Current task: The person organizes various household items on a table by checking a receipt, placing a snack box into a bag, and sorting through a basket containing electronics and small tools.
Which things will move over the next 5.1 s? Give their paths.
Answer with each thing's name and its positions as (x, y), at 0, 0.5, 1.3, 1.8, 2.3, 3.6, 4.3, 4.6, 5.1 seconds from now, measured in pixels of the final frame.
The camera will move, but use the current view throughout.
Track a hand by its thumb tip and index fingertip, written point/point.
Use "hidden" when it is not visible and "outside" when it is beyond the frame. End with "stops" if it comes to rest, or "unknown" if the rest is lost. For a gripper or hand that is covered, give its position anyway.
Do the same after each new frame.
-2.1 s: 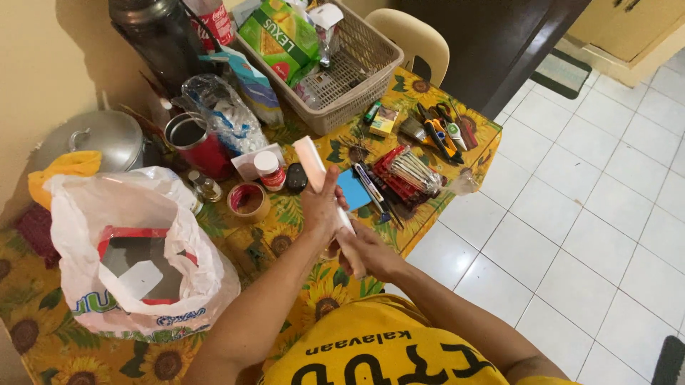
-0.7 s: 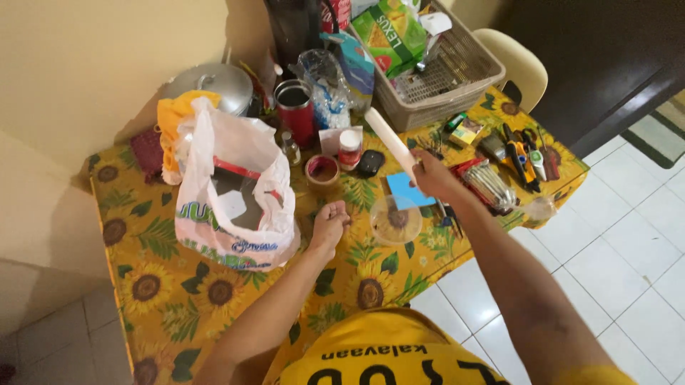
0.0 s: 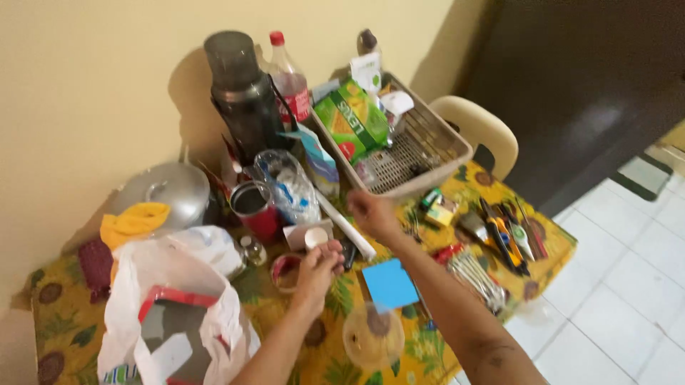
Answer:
green Lexus cracker package: (351, 120) (351, 119) (401, 300) outside outside outside stops
clear plastic tray: hidden hidden hidden (423, 328) (386, 324) (341, 263) (356, 288) (357, 292) (370, 297)
small green snack packets: hidden hidden hidden hidden hidden (387, 319) (381, 345) (376, 348) (375, 352)
left hand: (334, 253)/(336, 246) (321, 250)/(327, 246) (344, 240)/(340, 222) (410, 340)/(420, 332) (395, 304)/(400, 280) (300, 248)/(304, 241) (322, 264)/(320, 249) (316, 258)/(325, 249) (331, 256)/(336, 247)
right hand: (354, 206)/(353, 200) (373, 131)/(388, 135) (466, 248)/(459, 228) (444, 345)/(440, 311) (431, 373)/(430, 314) (443, 331)/(454, 308) (389, 368)/(372, 310) (390, 367)/(380, 309) (376, 359)/(361, 318)

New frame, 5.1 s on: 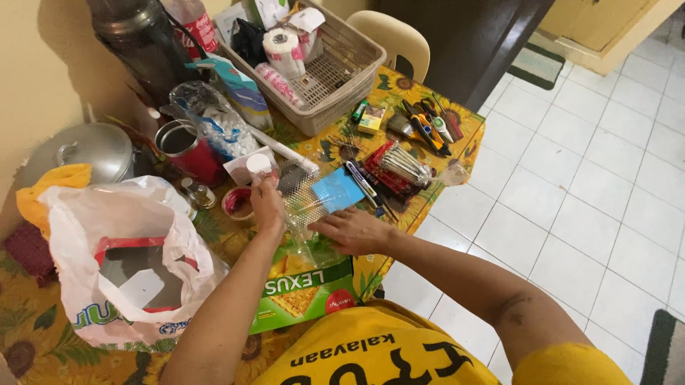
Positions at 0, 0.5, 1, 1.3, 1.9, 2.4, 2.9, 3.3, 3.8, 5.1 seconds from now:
green Lexus cracker package: (298, 283) (298, 283) (298, 283) (298, 283) (298, 283) (304, 283) (303, 293) (299, 293) (307, 267) (295, 265)
clear plastic tray: (316, 209) (327, 189) (330, 182) (334, 182) (308, 260) (323, 283) (321, 289) (332, 273) (331, 258) (313, 277)
small green snack packets: (324, 246) (417, 102) (407, 129) (423, 146) stops
left hand: (269, 179)/(274, 172) (267, 168)/(265, 160) (270, 163)/(272, 160) (268, 159)/(270, 155) (203, 233)/(241, 229) (281, 248)/(266, 234) (268, 254)/(262, 243) (273, 239)/(272, 231) (293, 196)/(293, 180) (247, 205)/(229, 198)
right hand: (328, 253)/(308, 223) (414, 113)/(424, 89) (402, 137)/(408, 123) (367, 142)/(349, 135) (370, 235)/(353, 214) (366, 260)/(365, 241) (360, 270)/(339, 254) (374, 196)/(315, 230) (307, 191)/(300, 202) (319, 222)/(303, 199)

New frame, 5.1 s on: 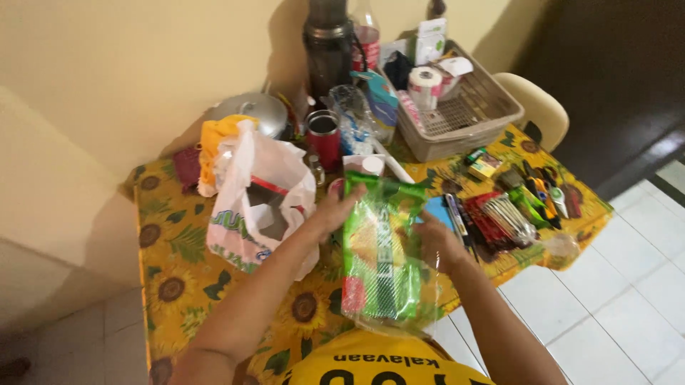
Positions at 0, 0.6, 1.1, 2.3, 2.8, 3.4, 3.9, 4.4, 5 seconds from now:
green Lexus cracker package: (383, 248) (311, 122) (284, 188) (274, 208) (272, 194) (270, 182) (256, 171) stops
clear plastic tray: (391, 267) (309, 131) (289, 220) (282, 234) (251, 247) (254, 218) (240, 187) stops
white Jumbo plastic shopping bag: (262, 203) (266, 207) (250, 239) (269, 244) (243, 236) (263, 210) (263, 188) (234, 213) (261, 208)
left hand: (366, 184)/(347, 178) (233, 117)/(216, 100) (259, 119)/(262, 125) (265, 137)/(257, 142) (310, 146)/(311, 153) (246, 111)/(242, 115) (196, 103)/(203, 114) (169, 101)/(182, 109) (232, 124)/(211, 104)
right hand: (414, 223)/(403, 202) (340, 134)/(368, 94) (299, 205)/(268, 170) (295, 208)/(299, 178) (250, 257)/(239, 204) (268, 232)/(258, 178) (297, 223)/(278, 193) (312, 257)/(306, 232) (315, 241)/(305, 213)

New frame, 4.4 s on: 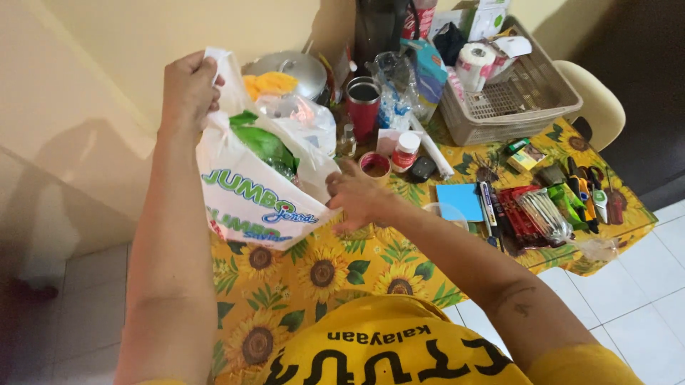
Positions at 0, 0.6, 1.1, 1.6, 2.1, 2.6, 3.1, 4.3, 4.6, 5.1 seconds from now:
white Jumbo plastic shopping bag: (262, 182) (287, 180) (289, 179) (290, 178) (299, 175) (263, 177) stops
pink and white plastic-wrapped pack: (455, 86) (455, 86) (455, 86) (455, 86) (455, 86) (439, 99) (458, 85) (447, 117) (436, 120) (441, 117)
left hand: (213, 58)/(225, 68) (270, 90)/(251, 66) (269, 84)/(251, 56) (271, 97)/(240, 58) (258, 69)/(262, 48) (267, 113)/(212, 65) (263, 88)/(216, 46) (430, 189)/(429, 180) (419, 179)/(417, 180) (427, 147)/(429, 138)
right hand: (337, 236)/(332, 210) (340, 220)/(333, 191) (348, 213)/(338, 185) (409, 217)/(414, 188) (487, 132)/(488, 123) (437, 113)/(457, 108) (464, 98)/(479, 95) (458, 131)/(462, 113) (439, 120)/(437, 105) (434, 114)/(435, 91)

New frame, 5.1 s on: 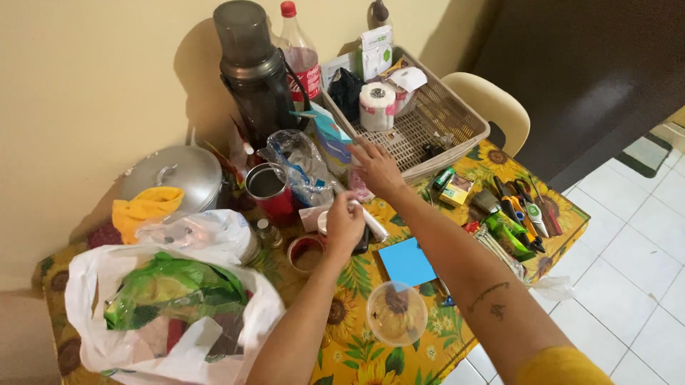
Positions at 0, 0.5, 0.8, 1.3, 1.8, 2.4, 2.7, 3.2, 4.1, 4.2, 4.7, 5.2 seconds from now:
white Jumbo plastic shopping bag: (171, 319) (171, 319) (171, 319) (171, 319) (171, 319) (171, 319) (171, 319) (171, 319) (171, 319) (171, 319) (171, 319) (212, 297)
Krisha packet of colored clips: (396, 73) (396, 73) (396, 73) (396, 73) (396, 73) (427, 131) (438, 204) (410, 269) (303, 221) (305, 182) (312, 177) (270, 175)
left hand: (357, 210)/(356, 199) (340, 177)/(336, 162) (355, 142)/(360, 130) (374, 136)/(372, 130) (374, 138)/(372, 129) (410, 137)/(430, 101) (431, 194)/(430, 177) (401, 251)/(398, 236) (288, 215)/(291, 206) (291, 179)/(288, 170) (294, 168)/(295, 145) (248, 159)/(243, 141)
right hand: (355, 172)/(348, 150) (352, 166)/(360, 149) (398, 201)/(397, 182) (406, 121)/(409, 104) (394, 103)/(393, 98) (452, 153)/(433, 150) (460, 230)/(433, 238) (431, 285)/(419, 280) (418, 290)/(410, 279) (415, 288)/(408, 278) (412, 281)/(405, 270) (248, 349)/(255, 277)

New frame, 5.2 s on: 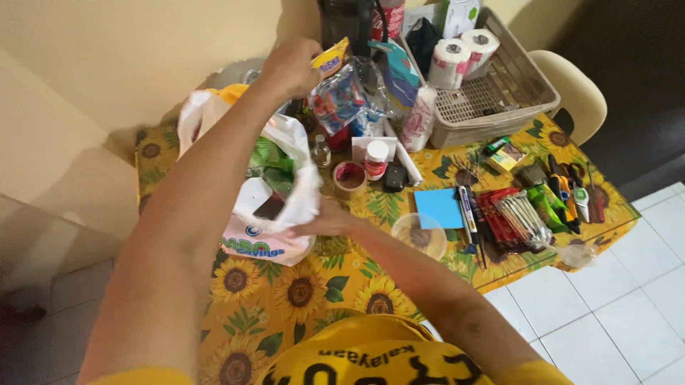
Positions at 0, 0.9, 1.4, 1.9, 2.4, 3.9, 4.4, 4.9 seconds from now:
white Jumbo plastic shopping bag: (262, 192) (179, 196) (179, 196) (179, 196) (179, 196) (179, 196) (179, 196) hidden
Krisha packet of colored clips: (337, 91) (296, 164) (282, 157) (282, 157) (282, 157) (282, 157) (282, 157) hidden
toilet paper roll in pink wrapper: (448, 64) (448, 64) (448, 64) (448, 60) (436, 77) (276, 188) (260, 185) (260, 185)
toilet paper roll in pink wrapper: (477, 52) (477, 52) (477, 52) (475, 50) (481, 64) (308, 176) (315, 167) (306, 165)
left hand: (321, 74)/(320, 57) (286, 155)/(285, 157) (343, 124)/(340, 102) (436, 85)/(446, 60) (430, 85)/(426, 77) (280, 204)/(275, 184) (326, 181)/(305, 144) (384, 99)/(379, 80)
right hand: (286, 233)/(300, 187) (381, 254)/(380, 229) (458, 175)/(455, 161) (471, 66)/(475, 46) (469, 76)/(481, 66) (302, 191)/(312, 171) (330, 181)/(329, 162) (438, 56)/(445, 51)

